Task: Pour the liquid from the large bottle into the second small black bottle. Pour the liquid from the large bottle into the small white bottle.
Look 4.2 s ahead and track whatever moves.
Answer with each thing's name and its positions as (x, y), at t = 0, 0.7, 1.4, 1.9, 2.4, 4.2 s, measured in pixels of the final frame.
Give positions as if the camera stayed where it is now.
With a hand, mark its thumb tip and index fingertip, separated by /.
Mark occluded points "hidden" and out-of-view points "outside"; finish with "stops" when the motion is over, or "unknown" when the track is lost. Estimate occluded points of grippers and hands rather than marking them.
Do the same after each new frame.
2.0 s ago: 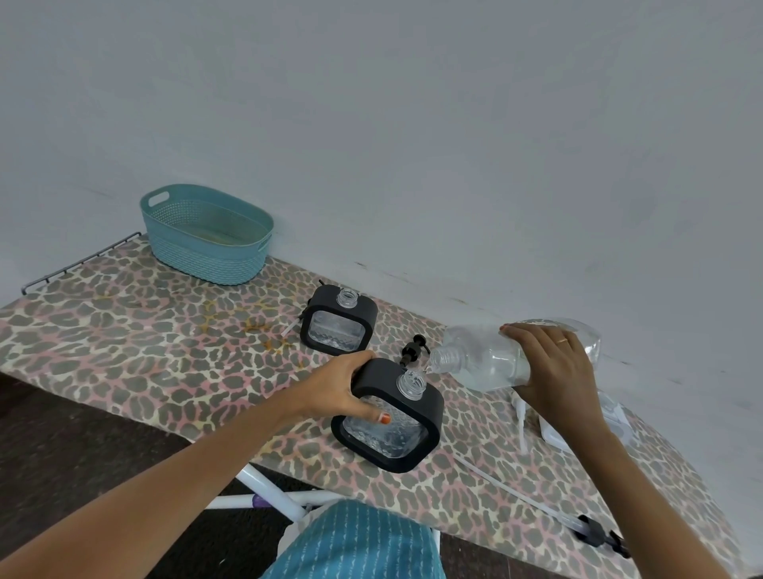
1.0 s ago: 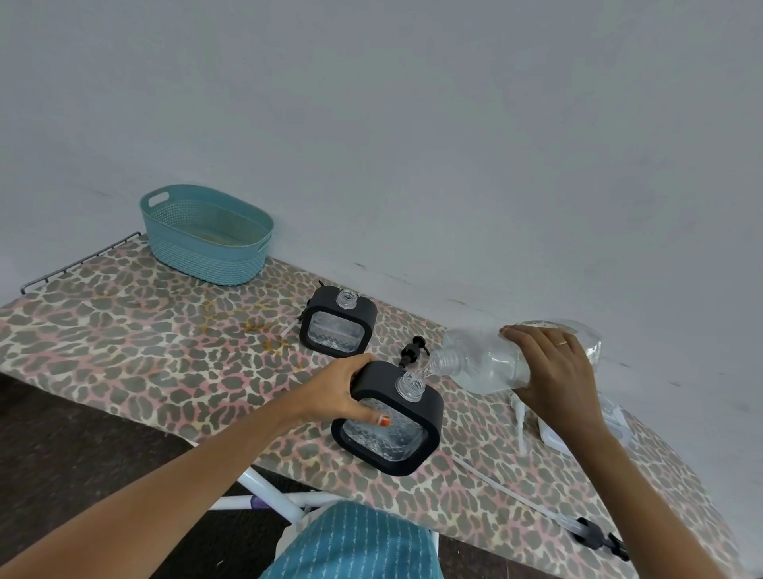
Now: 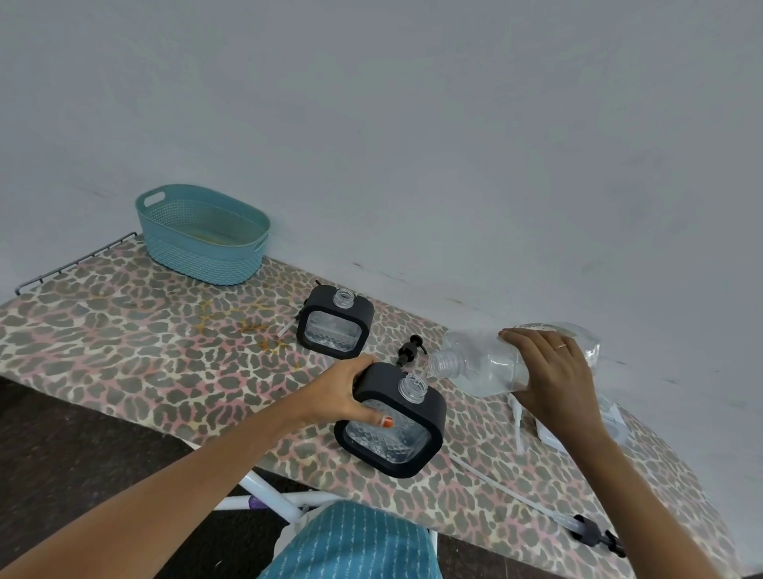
large clear bottle: (513, 361) (502, 373) (543, 420) (562, 434) (567, 434) (567, 438)
small black square bottle: (391, 420) (400, 416) (454, 380) (464, 363) (461, 368) (456, 355)
small white square bottle: (602, 425) (602, 425) (602, 425) (602, 425) (602, 425) (587, 419)
left hand: (394, 422)/(390, 380) (404, 418)/(402, 376) (450, 383)/(448, 351) (460, 366)/(457, 336) (452, 375)/(453, 345) (577, 427)/(572, 394)
right hand: (511, 389)/(506, 337) (477, 395)/(511, 356) (509, 421)/(549, 411) (536, 440)/(561, 417) (541, 440)/(565, 423) (543, 439)/(579, 422)

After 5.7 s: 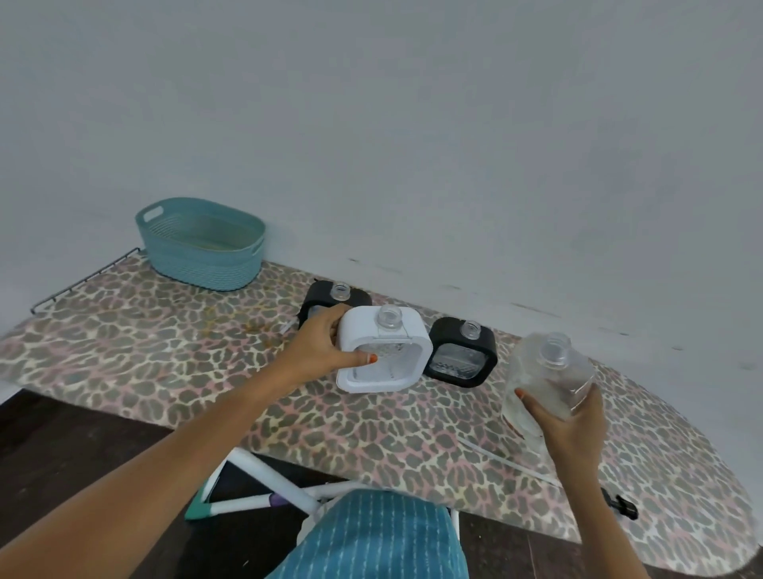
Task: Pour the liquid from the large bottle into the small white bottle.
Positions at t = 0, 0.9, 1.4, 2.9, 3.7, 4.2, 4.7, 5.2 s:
large clear bottle: (547, 388) (461, 355) (473, 351) (491, 344) (496, 342) stops
small white square bottle: (384, 349) (355, 399) (361, 401) (368, 402) (373, 403) stops
left hand: (375, 356)/(371, 315) (353, 409)/(358, 365) (363, 411)/(366, 365) (372, 408)/(375, 367) (375, 411)/(375, 374) stops
right hand: (514, 391)/(559, 376) (446, 382)/(458, 335) (465, 373)/(465, 329) (497, 365)/(482, 318) (502, 360)/(487, 318) (501, 358)/(486, 317) stops

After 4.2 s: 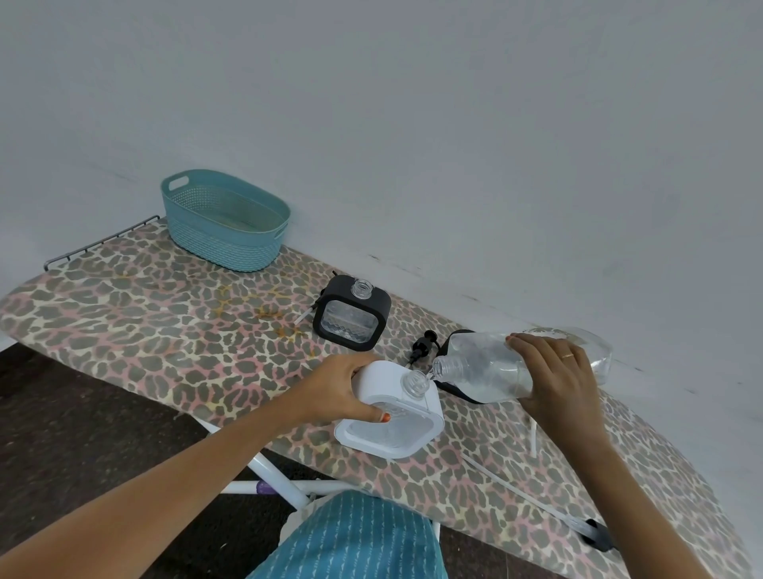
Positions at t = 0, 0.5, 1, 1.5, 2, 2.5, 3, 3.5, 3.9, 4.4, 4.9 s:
large clear bottle: (521, 364) (524, 364) (526, 364) (530, 363) (532, 363) (533, 364) (534, 363) (538, 362) stops
small white square bottle: (391, 409) (393, 411) (395, 412) (397, 413) (399, 414) (399, 415) (399, 416) (399, 416) (401, 418) stops
left hand: (389, 417)/(396, 375) (394, 420)/(395, 379) (396, 419)/(399, 379) (398, 421)/(400, 379) (399, 422)/(400, 382) (400, 422)/(396, 384) (399, 423)/(394, 384) (400, 424)/(394, 387) stops
right hand: (522, 381)/(515, 338) (524, 381)/(519, 338) (527, 378)/(520, 338) (538, 378)/(525, 338) (537, 380)/(525, 338) (532, 381)/(524, 341) (533, 380)/(525, 339) (534, 375)/(528, 340) stops

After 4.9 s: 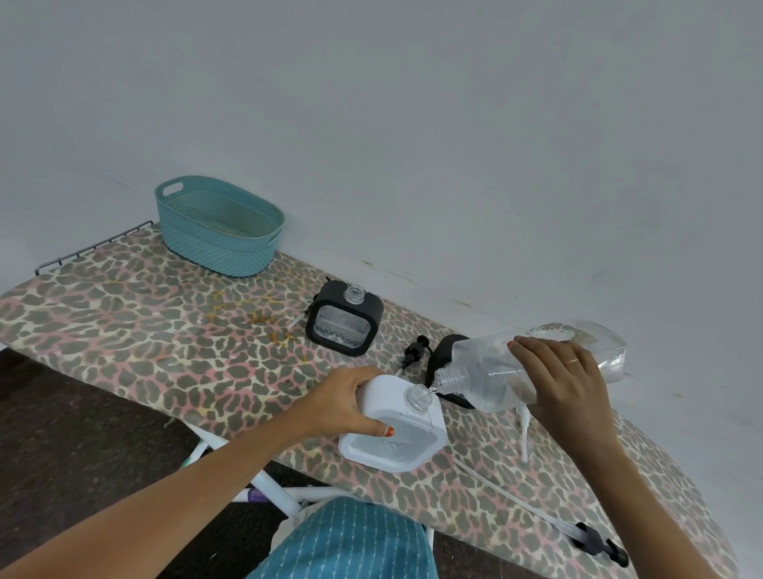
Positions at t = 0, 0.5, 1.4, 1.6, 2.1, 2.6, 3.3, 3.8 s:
large clear bottle: (529, 364) (531, 364) (532, 360) (532, 358) (532, 359) (533, 358) (536, 355) (541, 350)
right hand: (526, 376)/(517, 343) (528, 376)/(517, 342) (534, 364)/(515, 339) (534, 363)/(515, 338) (530, 363)/(515, 338) (528, 359)/(512, 339) (533, 348)/(513, 335) (538, 345)/(516, 332)

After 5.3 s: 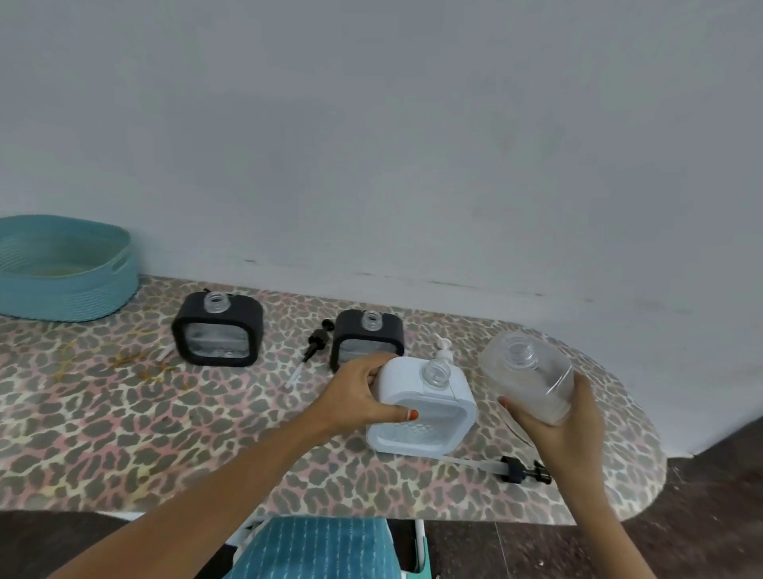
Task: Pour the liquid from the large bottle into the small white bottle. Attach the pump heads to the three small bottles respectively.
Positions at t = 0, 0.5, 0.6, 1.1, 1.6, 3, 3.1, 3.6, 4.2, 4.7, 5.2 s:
large clear bottle: (527, 380) (604, 412) (604, 411) (612, 405) (588, 342) (573, 331) (573, 331) (573, 331) hidden hidden hidden
small white square bottle: (422, 407) (489, 378) (494, 373) (487, 377) (487, 379) (492, 375) stops
black pump head with short tube: (207, 309) (207, 309) (207, 309) (207, 309) (207, 309) (207, 309) (207, 309) (207, 309) (207, 309) (207, 309) (223, 306)
left hand: (419, 413)/(416, 366) (492, 377)/(486, 340) (500, 374)/(491, 336) (494, 379)/(487, 344) (495, 379)/(487, 347) (478, 359)/(468, 310) (456, 351)/(451, 303) (248, 340)/(241, 297) (98, 377)/(90, 340) (92, 369)/(102, 352) (94, 369)/(103, 358)
right hand: (496, 405)/(544, 367) (565, 417)/(610, 400) (569, 417)/(613, 397) (576, 410)/(624, 391) (575, 343)/(604, 326) (531, 356)/(545, 345) (501, 346)/(511, 338) (297, 349)/(308, 333) (95, 363)/(117, 350) (161, 306)/(166, 292) (185, 314)/(202, 302)

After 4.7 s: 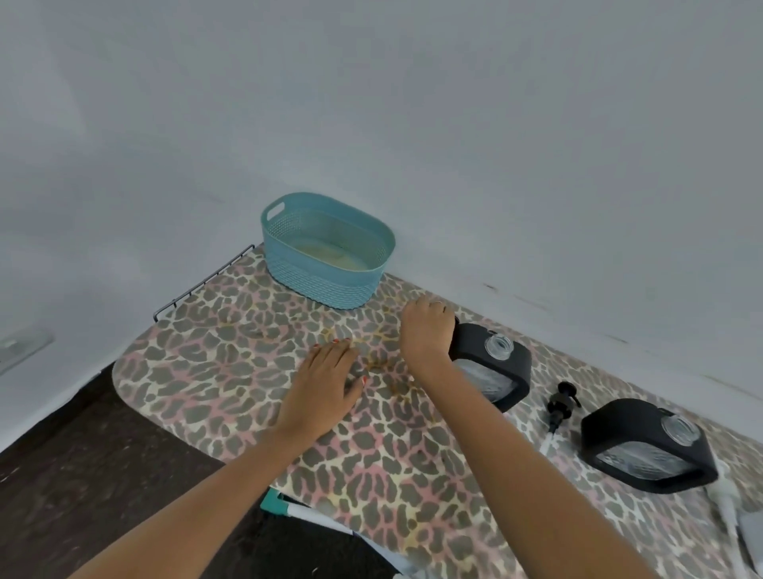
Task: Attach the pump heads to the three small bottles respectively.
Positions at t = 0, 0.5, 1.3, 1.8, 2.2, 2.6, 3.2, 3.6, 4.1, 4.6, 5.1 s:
black pump head with short tube: (454, 322) (451, 327) (492, 245) (574, 281) (549, 297) (505, 339) stops
left hand: (364, 375)/(354, 349) (363, 374)/(354, 355) (365, 372)/(357, 345) (499, 369)/(477, 310) (504, 366)/(491, 318) (496, 365)/(484, 317) (503, 364)/(494, 318) stops
right hand: (417, 321)/(420, 305) (422, 329)/(434, 318) (484, 243)/(490, 218) (566, 290)/(572, 262) (538, 308)/(545, 281) (496, 349)/(495, 327) (513, 365)/(526, 324) (483, 339)/(513, 324) (490, 346)/(504, 329) (495, 347)/(504, 326) (497, 350)/(502, 328)

